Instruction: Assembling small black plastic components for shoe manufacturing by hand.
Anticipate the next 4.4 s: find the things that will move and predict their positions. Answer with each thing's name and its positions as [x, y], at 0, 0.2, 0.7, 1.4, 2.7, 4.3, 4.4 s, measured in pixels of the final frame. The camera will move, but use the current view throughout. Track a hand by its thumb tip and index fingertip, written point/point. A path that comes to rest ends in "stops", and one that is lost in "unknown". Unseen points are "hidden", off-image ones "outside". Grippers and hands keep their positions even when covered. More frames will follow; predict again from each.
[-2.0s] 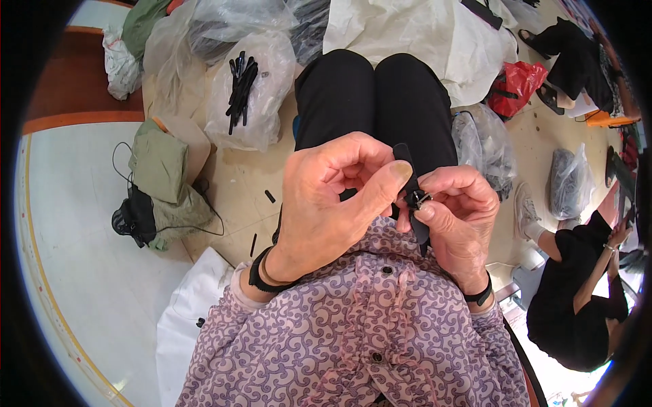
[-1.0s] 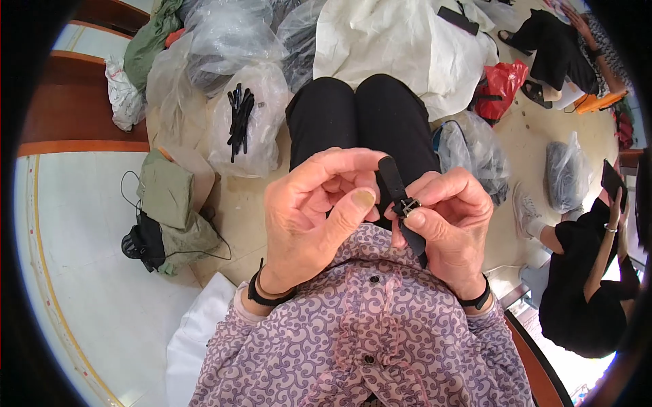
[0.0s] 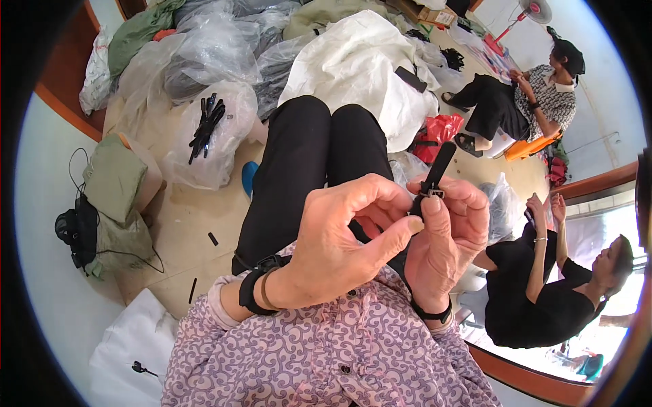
black shoe strap with metal buckle: [428, 193] [424, 196] [427, 198] [413, 200] [405, 213] [397, 221] [397, 221]
left hand: [412, 226]/[406, 208] [413, 228]/[408, 221] [407, 213]/[401, 206] [396, 205]/[401, 190] [387, 221]/[390, 208] [377, 231]/[382, 217] [376, 230]/[382, 216]
right hand: [426, 204]/[448, 186] [424, 206]/[443, 192] [431, 209]/[443, 197] [429, 208]/[431, 196] [430, 201]/[429, 191] [406, 222]/[416, 207] [406, 222]/[416, 207]

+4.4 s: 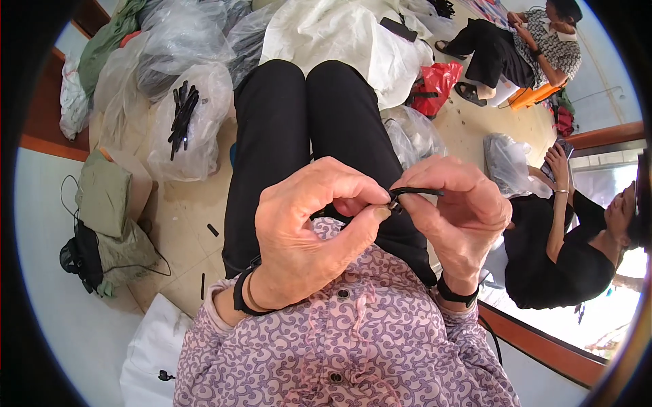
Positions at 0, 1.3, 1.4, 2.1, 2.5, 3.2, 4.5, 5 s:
black shoe strap with metal buckle: [394, 199] [385, 185] [384, 183] [383, 178] [383, 182] [380, 198] [399, 212] [409, 211]
left hand: [369, 213]/[372, 196] [366, 189]/[367, 174] [362, 186]/[365, 170] [368, 192]/[367, 164] [372, 193]/[376, 166] [373, 181]/[372, 177] [383, 204]/[391, 194] [393, 228]/[402, 189]
right hand: [406, 198]/[418, 181] [389, 198]/[395, 175] [389, 197]/[396, 172] [391, 185]/[403, 152] [388, 190]/[394, 174] [379, 224]/[393, 188] [398, 218]/[412, 206] [404, 218]/[425, 205]

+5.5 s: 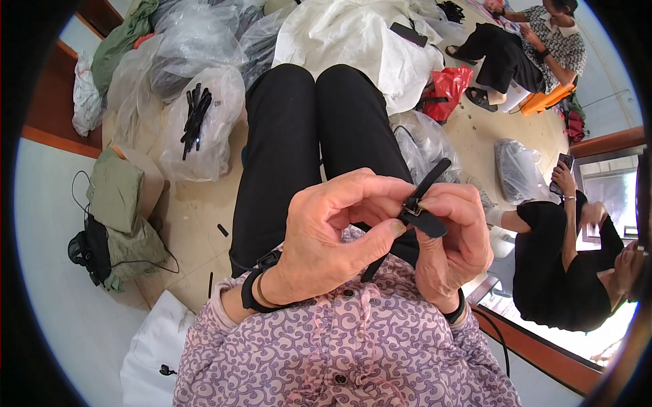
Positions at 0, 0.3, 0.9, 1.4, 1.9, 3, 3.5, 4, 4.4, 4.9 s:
black shoe strap with metal buckle: [413, 209] [410, 211] [409, 215] [412, 215] [411, 214] [379, 216] [372, 213] [378, 224] [384, 218] [389, 201]
left hand: [396, 231]/[407, 190] [392, 227]/[406, 190] [390, 228]/[411, 189] [393, 234]/[410, 197] [393, 229]/[410, 196] [366, 226]/[380, 195] [354, 219]/[358, 198] [364, 225]/[366, 205] [376, 219]/[369, 197] [383, 208]/[374, 190]
right hand: [407, 215]/[427, 202] [408, 214]/[425, 203] [412, 216]/[424, 208] [410, 224]/[425, 208] [408, 214]/[427, 204] [389, 220]/[405, 208] [383, 223]/[416, 183] [395, 236]/[394, 217] [402, 222]/[404, 206] [402, 209]/[404, 189]

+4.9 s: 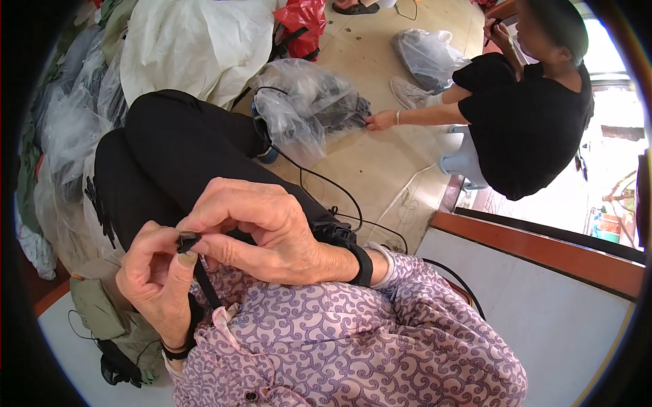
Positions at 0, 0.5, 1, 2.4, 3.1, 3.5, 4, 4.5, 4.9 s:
black shoe strap with metal buckle: [188, 243] [187, 225] [175, 220] [153, 190] [172, 223] [207, 260] [225, 267] [221, 271] [223, 275]
left hand: [192, 249]/[179, 234] [193, 231]/[179, 219] [182, 229]/[169, 214] [158, 213]/[137, 170] [177, 245]/[149, 202] [209, 281]/[176, 244] [231, 295]/[198, 255] stops
right hand: [202, 244]/[185, 228] [200, 225]/[195, 211] [184, 219]/[174, 201] [173, 194]/[147, 177] [191, 242]/[172, 207] [223, 252]/[209, 244] [234, 261]/[230, 250] [233, 259]/[222, 258] [234, 261]/[218, 272]

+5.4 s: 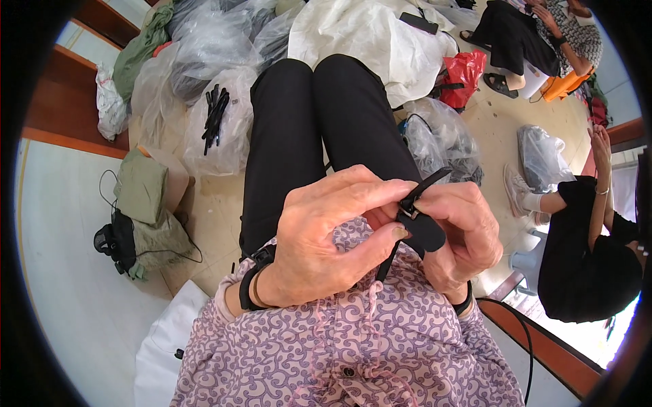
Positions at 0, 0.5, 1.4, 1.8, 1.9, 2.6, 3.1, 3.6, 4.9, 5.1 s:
black shoe strap with metal buckle: [409, 211] [408, 212] [408, 211] [408, 214] [408, 215] [400, 213] [401, 214] [402, 216] [403, 223] [404, 223]
left hand: [394, 228]/[408, 186] [387, 230]/[406, 188] [392, 231]/[404, 188] [392, 234]/[403, 193] [391, 234]/[403, 194] [386, 231]/[395, 194] [386, 233]/[395, 196] [382, 222]/[394, 190] [388, 245]/[379, 209] [390, 246]/[377, 207]
right hand: [415, 212]/[424, 201] [414, 211]/[422, 202] [414, 212]/[422, 204] [412, 216]/[422, 207] [412, 216]/[422, 208] [408, 214]/[415, 205] [403, 215]/[413, 204] [405, 219]/[416, 206] [406, 226]/[418, 211] [409, 228]/[420, 212]

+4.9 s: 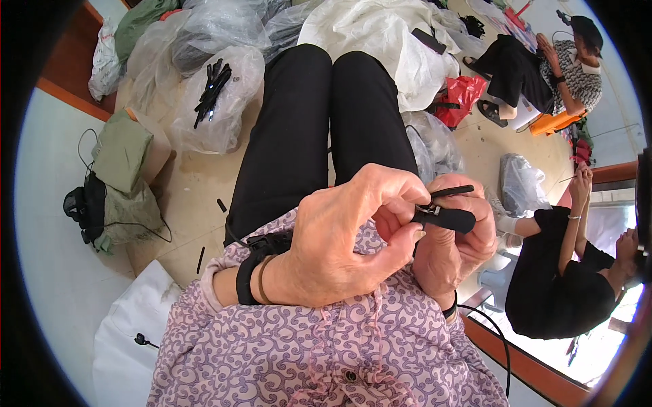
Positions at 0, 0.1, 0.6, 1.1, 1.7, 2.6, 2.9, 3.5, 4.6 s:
black shoe strap with metal buckle: [429, 211] [430, 210] [429, 210] [425, 205] [423, 216] [423, 215] [425, 216] [424, 218] [413, 213]
left hand: [410, 232]/[416, 192] [412, 232]/[418, 189] [413, 231]/[414, 185] [412, 212]/[418, 175] [413, 210]/[418, 192] [417, 208]/[424, 188] [416, 210]/[423, 194] [416, 217]/[422, 202] [403, 215]/[418, 186]
right hand: [430, 215]/[439, 202] [432, 217]/[441, 204] [429, 219]/[441, 202] [425, 212]/[436, 195] [423, 226]/[437, 205] [427, 215]/[439, 207] [428, 216]/[440, 206] [426, 218]/[437, 209] [419, 215]/[427, 203]

